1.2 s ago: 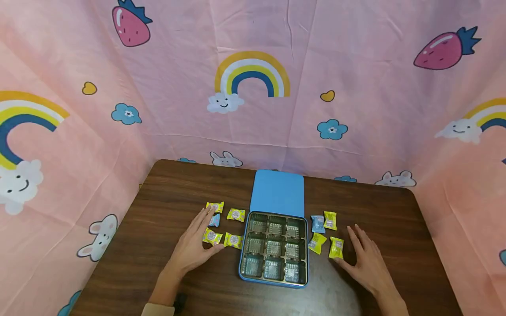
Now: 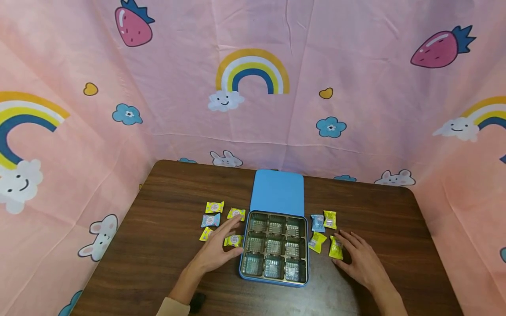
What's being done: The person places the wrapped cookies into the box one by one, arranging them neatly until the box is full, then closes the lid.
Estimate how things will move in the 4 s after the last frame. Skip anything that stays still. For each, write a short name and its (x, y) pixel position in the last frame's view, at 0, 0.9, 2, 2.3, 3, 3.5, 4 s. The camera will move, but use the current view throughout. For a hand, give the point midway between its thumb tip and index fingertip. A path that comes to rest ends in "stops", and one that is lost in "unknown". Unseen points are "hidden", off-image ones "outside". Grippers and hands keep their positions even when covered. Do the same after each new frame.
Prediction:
yellow wrapped cookie: (336, 248) (337, 250) (338, 238) (329, 229) (316, 219) (310, 217) (305, 216)
left hand: (234, 232) (242, 239) (246, 241) stops
right hand: (325, 248) (325, 248) (327, 235) (319, 228) (304, 218) (298, 215) (294, 214)

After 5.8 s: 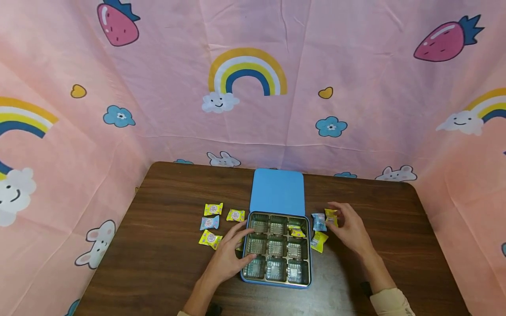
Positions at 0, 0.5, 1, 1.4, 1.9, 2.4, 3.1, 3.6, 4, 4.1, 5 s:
yellow wrapped cookie: (331, 217) (331, 217) (331, 217) (331, 218) (332, 218) (335, 219) (337, 222) (329, 225) (326, 229) (324, 230) (315, 235)
right hand: (321, 213) (325, 215) (324, 214) (325, 214) (323, 216) (327, 217) (329, 220) (321, 222) (318, 225) (316, 226) (308, 231)

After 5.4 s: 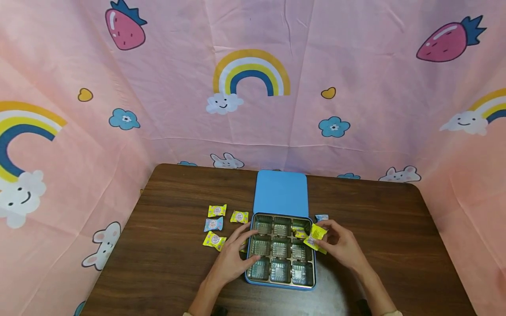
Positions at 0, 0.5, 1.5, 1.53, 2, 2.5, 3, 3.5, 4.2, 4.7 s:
yellow wrapped cookie: (315, 237) (311, 239) (300, 249) stops
right hand: (308, 233) (303, 235) (306, 234) (307, 234) (312, 237) (318, 240) stops

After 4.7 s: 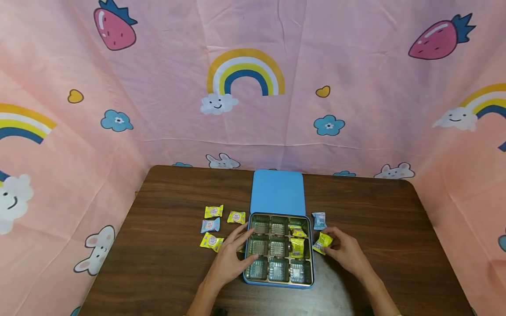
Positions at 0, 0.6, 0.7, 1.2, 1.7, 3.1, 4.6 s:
yellow wrapped cookie: (323, 243) (326, 243) (326, 243) (320, 247) (309, 254) (299, 274) (299, 274)
left hand: (248, 241) (248, 241) (248, 241) (248, 241) (248, 241) (247, 242) (216, 241)
right hand: (314, 241) (316, 240) (316, 240) (310, 244) (298, 250) (296, 251) (297, 245)

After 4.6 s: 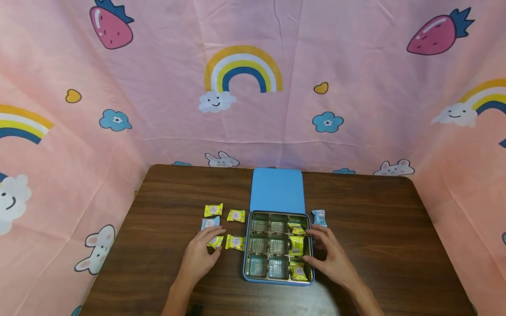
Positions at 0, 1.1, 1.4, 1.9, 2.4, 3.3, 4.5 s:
yellow wrapped cookie: (215, 241) (215, 244) (215, 244) (218, 240) (232, 237) (252, 234) (263, 225)
left hand: (216, 239) (215, 242) (214, 241) (218, 239) (234, 237) (254, 236) (263, 227)

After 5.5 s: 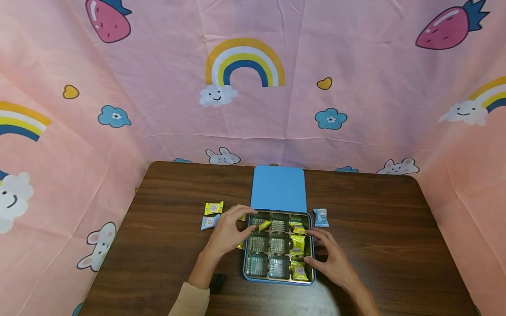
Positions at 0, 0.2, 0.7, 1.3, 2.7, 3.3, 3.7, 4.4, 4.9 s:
yellow wrapped cookie: (240, 246) (240, 246) (240, 246) (240, 246) (235, 234) (243, 225) (249, 222) (263, 216) (269, 217)
left hand: (249, 220) (244, 221) (240, 227) (234, 232) (231, 233) (240, 223) (246, 221) (260, 217) (266, 216)

